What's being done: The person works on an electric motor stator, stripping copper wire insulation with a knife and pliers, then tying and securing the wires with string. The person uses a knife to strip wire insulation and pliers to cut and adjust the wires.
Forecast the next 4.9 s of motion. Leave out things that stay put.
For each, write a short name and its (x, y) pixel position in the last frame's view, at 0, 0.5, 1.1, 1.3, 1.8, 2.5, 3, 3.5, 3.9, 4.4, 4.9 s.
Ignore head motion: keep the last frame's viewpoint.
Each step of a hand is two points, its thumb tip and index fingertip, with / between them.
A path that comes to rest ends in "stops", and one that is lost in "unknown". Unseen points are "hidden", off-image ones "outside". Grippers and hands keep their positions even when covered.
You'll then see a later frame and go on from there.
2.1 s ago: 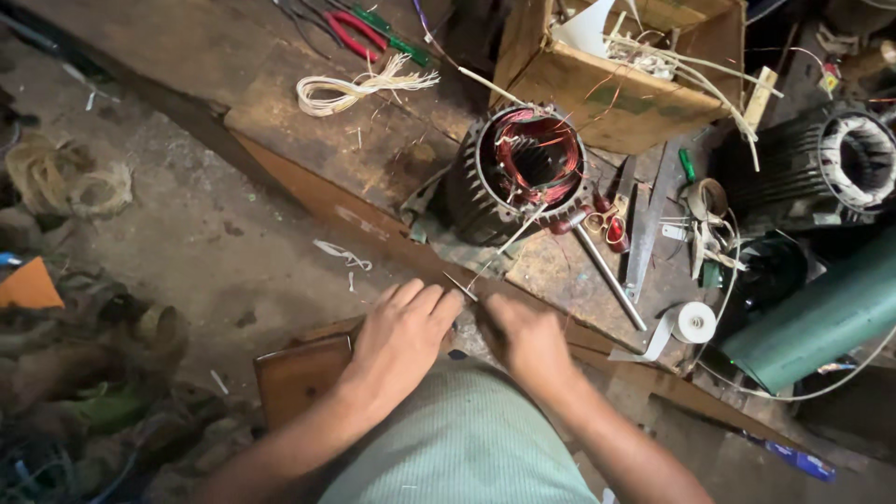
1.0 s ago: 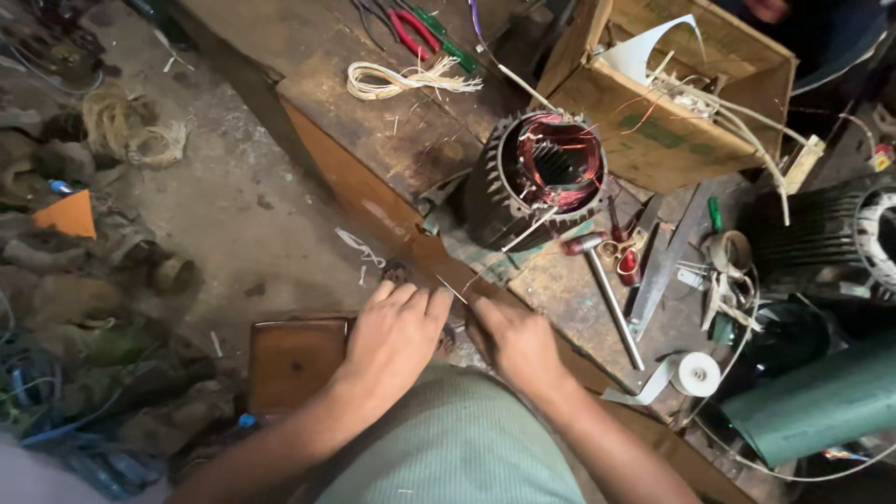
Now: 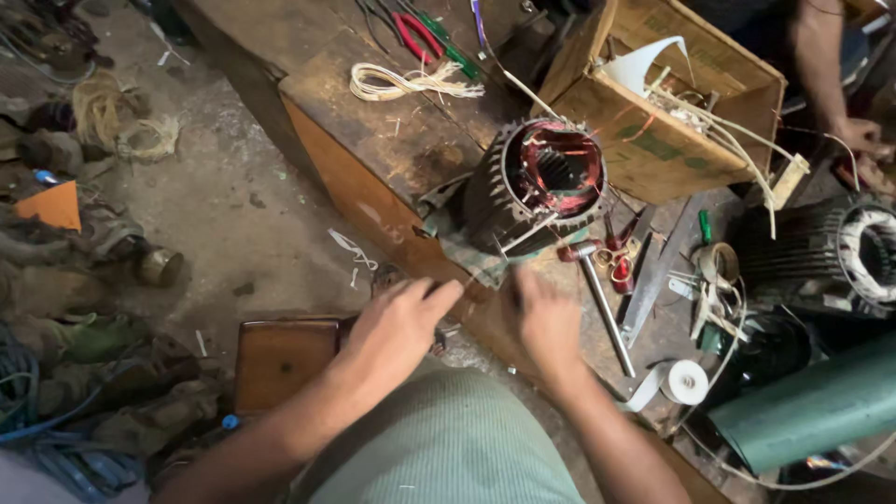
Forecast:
flat dark knife blade: (512, 280) (495, 283) (474, 287) (483, 283) (506, 272) (542, 255) (509, 270) (481, 283) (460, 293) (477, 295) (532, 261)
left hand: (422, 315)/(451, 286) (435, 319)/(445, 302) (420, 311)/(447, 284) (430, 315)/(444, 298) (423, 314)/(452, 286) (450, 289)/(455, 282) (435, 314)/(446, 295) (423, 309)/(450, 291) (444, 308)/(446, 297) (430, 305)/(447, 287) (451, 301)/(460, 279)
right hand: (505, 301)/(514, 272) (482, 311)/(503, 298) (480, 302)/(493, 292) (486, 303)/(499, 295) (470, 306)/(487, 293) (532, 283)/(540, 273) (481, 300)/(498, 288) (476, 308)/(496, 297) (469, 318)/(478, 293) (477, 292)/(492, 284) (511, 280)/(522, 291)

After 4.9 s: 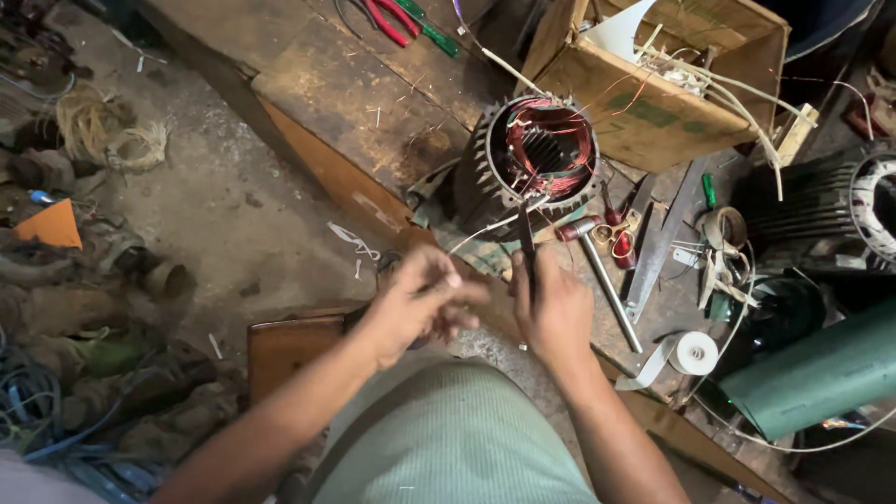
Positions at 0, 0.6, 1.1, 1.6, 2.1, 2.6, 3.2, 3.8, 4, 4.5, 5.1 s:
flat dark knife blade: (528, 245) (563, 252) (577, 300) (472, 276) (450, 294) (524, 274) (469, 282) (470, 280) (470, 279) (457, 281) (493, 242)
left hand: (448, 294)/(455, 271) (476, 279)/(491, 244) (504, 277)/(514, 248) (459, 295)/(446, 289) (428, 313)/(432, 299) (430, 300)/(444, 281) (425, 313)/(439, 290) (414, 301)/(440, 274) (422, 303)/(437, 279) (443, 298)/(444, 287) (423, 302)/(438, 279)
right hand: (508, 267)/(520, 277) (549, 263)/(543, 279) (564, 313)/(557, 329) (479, 305)/(492, 294) (468, 309)/(471, 289) (512, 278)/(521, 273) (479, 299)/(485, 288) (485, 284)/(510, 281) (472, 299)/(484, 283) (471, 306)/(476, 288) (480, 288)/(489, 278)

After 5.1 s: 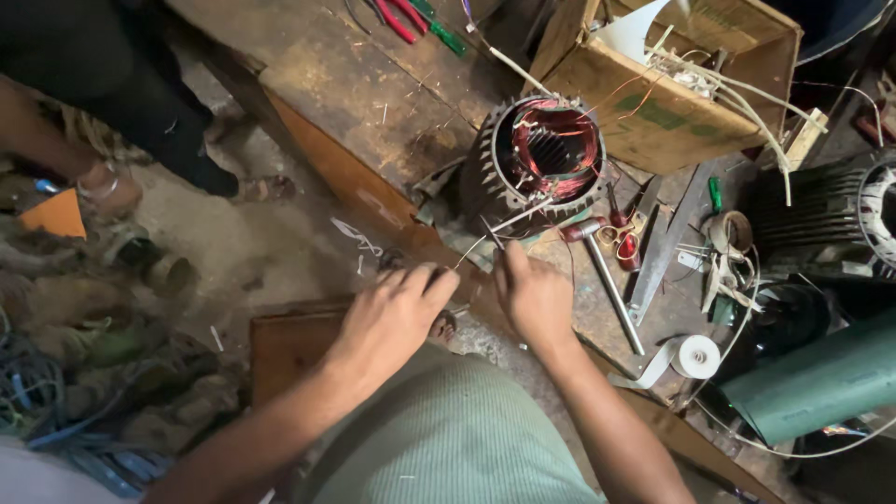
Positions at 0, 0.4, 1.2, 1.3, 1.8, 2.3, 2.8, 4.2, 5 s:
flat dark knife blade: (497, 241) (454, 280) (458, 279) (500, 241) (481, 261) (461, 281) (455, 277) hidden (671, 297)
left hand: (426, 299)/(442, 277) (432, 294)/(433, 284) (429, 300)/(439, 285) (431, 306)/(438, 291) (436, 306)/(447, 273) (448, 301)/(447, 286) (424, 311)/(447, 282) (428, 306)/(442, 294) (347, 338)/(350, 343)
right hand: (484, 286)/(493, 277) (462, 304)/(470, 280) (471, 300)/(477, 273) (488, 274)/(502, 271) (480, 288)/(493, 282) (471, 301)/(474, 283) (465, 294)/(471, 266) (480, 294)/(490, 273) (646, 300)/(632, 299)

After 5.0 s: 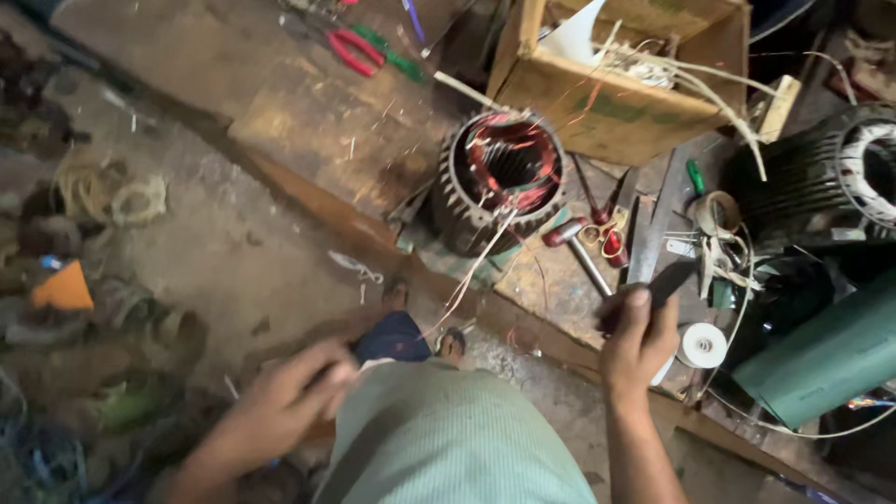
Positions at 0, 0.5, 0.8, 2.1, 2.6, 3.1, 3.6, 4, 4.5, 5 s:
finned motor stator with copper windings: (501, 176) (501, 176) (501, 176) (505, 176) (516, 142) (517, 137) (517, 134) (513, 139) stops
flat dark knife blade: (658, 291) (638, 246) (639, 214) stops
left hand: (341, 377)/(346, 381) (377, 207)/(381, 213) (445, 128)/(464, 134) (451, 227)/(415, 192) (500, 221)/(514, 202) (482, 215)/(507, 207) (537, 223)/(545, 209) (547, 220)/(568, 213) (552, 226)/(565, 219) (549, 236)/(567, 224)
right hand: (639, 295)/(626, 296) (626, 272)/(651, 262) (500, 338)/(508, 312) (582, 154)/(539, 160) (596, 228)/(588, 223) (558, 271)/(541, 266) (561, 277)/(561, 264) (496, 267)/(490, 274) (557, 265)/(576, 229) (550, 265)/(554, 263)

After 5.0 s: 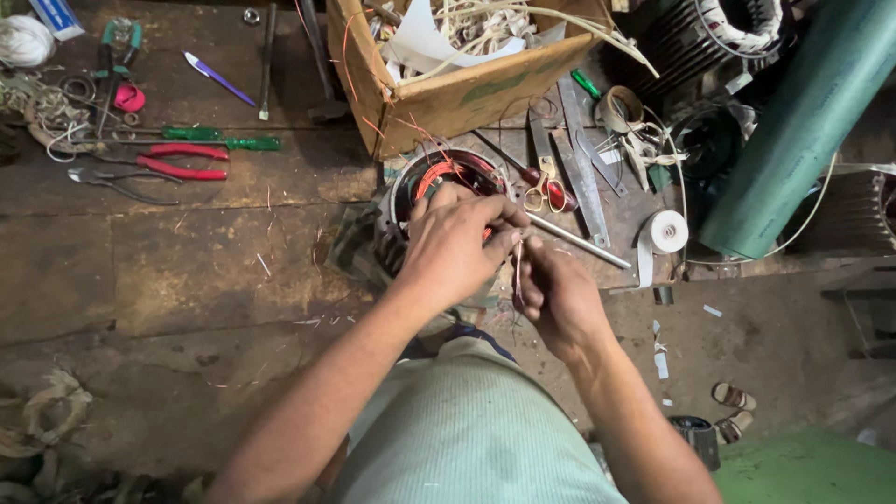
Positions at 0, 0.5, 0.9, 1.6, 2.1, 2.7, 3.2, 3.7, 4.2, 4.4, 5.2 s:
red-handled combination pliers: (168, 160) (168, 160) (168, 160) (168, 160) (168, 160) (168, 160) (173, 159) (184, 173) (187, 210) (308, 224) (614, 258)
left hand: (513, 242)/(521, 221) (514, 240)/(519, 222) (513, 240)/(515, 221) (513, 240)/(517, 223) (515, 240)/(519, 222) (533, 241)/(529, 218) (216, 152)/(184, 151) (260, 166)/(207, 199) (189, 230)/(189, 235) (254, 332)/(296, 288) (505, 269)/(512, 266)
right hand: (523, 258)/(523, 251) (534, 242)/(526, 239) (520, 269)/(539, 250) (523, 254)/(527, 247) (533, 247)/(525, 257) (556, 257)/(547, 262) (616, 347)/(608, 345) (620, 330)/(619, 325) (644, 311)/(638, 307) (612, 338)/(588, 304) (599, 290)/(592, 293)

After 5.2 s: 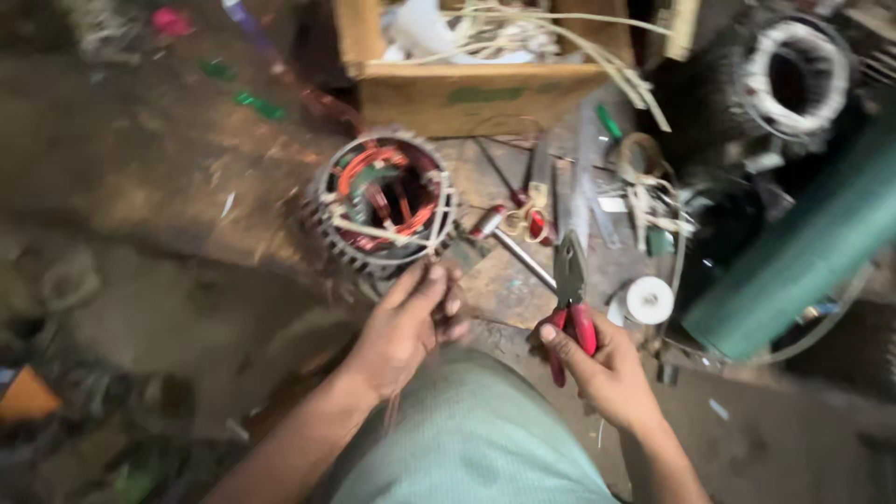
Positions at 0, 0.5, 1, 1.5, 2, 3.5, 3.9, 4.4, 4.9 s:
red-handled combination pliers: (570, 305) (475, 267) (470, 259) (476, 251) (510, 283) (528, 386) (514, 359) (515, 383) (464, 347)
teal-handled needle-nose pliers: hidden hidden hidden hidden hidden (171, 48) (265, 134) (245, 217) (349, 288)
left hand: (444, 278)/(455, 278) (437, 278)/(435, 260) (435, 277)/(433, 254) (434, 298)/(425, 287) (396, 321)/(405, 313) outside (271, 122)/(251, 106) (225, 225)/(258, 186) (327, 303)/(310, 288)
right hand: (547, 334)/(543, 336) (490, 298)/(489, 266) (487, 290)/(500, 266) (475, 275)/(489, 258) (517, 299)/(524, 272) (529, 408)/(543, 394) (518, 380)/(524, 376) (508, 400)/(504, 395) (457, 374)/(468, 375)

